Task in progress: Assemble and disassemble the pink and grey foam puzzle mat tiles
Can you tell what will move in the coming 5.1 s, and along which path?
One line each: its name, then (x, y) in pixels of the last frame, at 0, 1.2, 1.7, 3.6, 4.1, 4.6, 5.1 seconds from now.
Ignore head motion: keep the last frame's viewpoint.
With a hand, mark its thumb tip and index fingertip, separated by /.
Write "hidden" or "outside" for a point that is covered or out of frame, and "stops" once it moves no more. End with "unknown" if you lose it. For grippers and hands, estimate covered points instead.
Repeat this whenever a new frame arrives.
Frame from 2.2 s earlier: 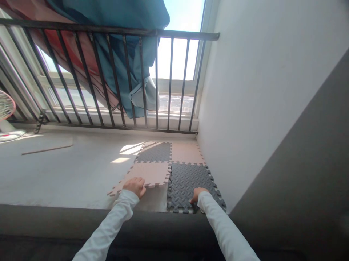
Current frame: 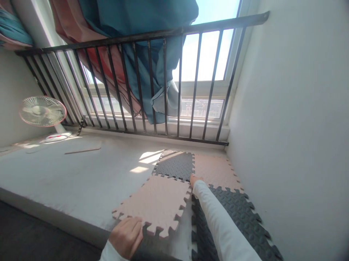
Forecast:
pink foam puzzle tile: (157, 202) (109, 178) (114, 197) (130, 193) (130, 193) (130, 193) hidden
grey foam puzzle tile: (176, 165) (176, 165) (176, 165) (176, 160) (161, 146) (121, 169) (116, 192)
left hand: (139, 225)/(144, 225) (101, 199)/(102, 202) (107, 213)/(109, 216) (189, 168)/(190, 167) (153, 134)/(151, 136) (112, 193)/(108, 195) (116, 227)/(120, 223)
right hand: (192, 185)/(189, 174) (232, 219)/(224, 201) (230, 224)/(236, 207) unknown

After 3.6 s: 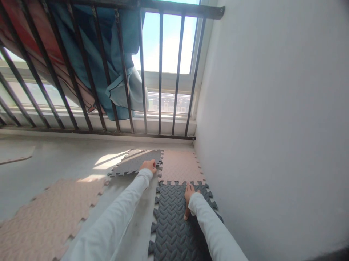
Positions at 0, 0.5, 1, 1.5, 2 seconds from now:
grey foam puzzle tile: (137, 162) (117, 147) (48, 186) (45, 218) (46, 219)
left hand: (154, 168)/(155, 167) (102, 133)/(101, 136) (14, 231)/(6, 236) outside outside/(71, 239)

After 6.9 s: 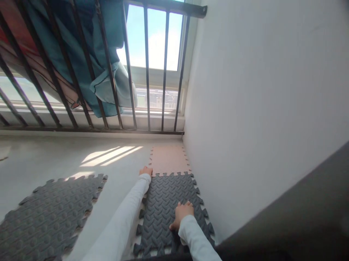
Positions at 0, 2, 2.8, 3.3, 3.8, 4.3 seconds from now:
pink foam puzzle tile: (169, 159) (43, 212) (41, 218) (39, 221) (31, 227) (27, 229)
left hand: (150, 174)/(152, 174) outside (65, 248)/(70, 248) (64, 254)/(70, 252) (63, 260)/(75, 249) (155, 258)/(158, 256)
right hand: (169, 234)/(178, 204) (174, 226)/(179, 208) (174, 223)/(180, 201) (174, 223)/(181, 201) (173, 224)/(180, 201) (172, 226)/(181, 200)

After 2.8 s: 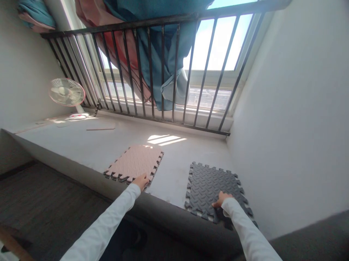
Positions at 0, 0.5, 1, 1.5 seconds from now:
left hand: (146, 184)/(147, 186) (145, 187)/(147, 188) (147, 189)/(150, 187) (199, 218)/(200, 219)

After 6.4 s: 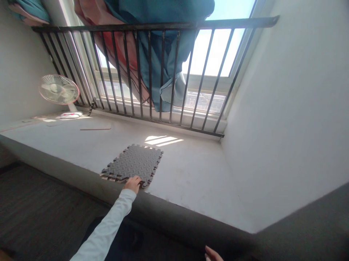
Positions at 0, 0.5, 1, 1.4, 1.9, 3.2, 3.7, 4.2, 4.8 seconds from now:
grey foam puzzle tile: (135, 164) (164, 178) (198, 195) (198, 195) (206, 190) (210, 190) stops
left hand: (137, 184)/(141, 182) (182, 195)/(184, 196) (195, 219)/(200, 211) (177, 215)/(181, 208) (187, 207)/(190, 202) unknown

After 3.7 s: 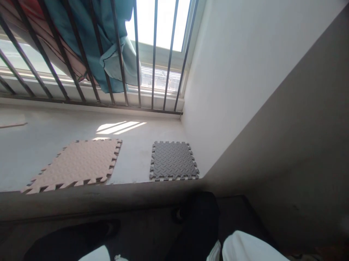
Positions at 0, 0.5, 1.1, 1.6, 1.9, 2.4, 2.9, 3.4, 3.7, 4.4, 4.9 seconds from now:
pink foam puzzle tile: (79, 164) (79, 164) (81, 163) (105, 161) (145, 159) (138, 160) (128, 161) stops

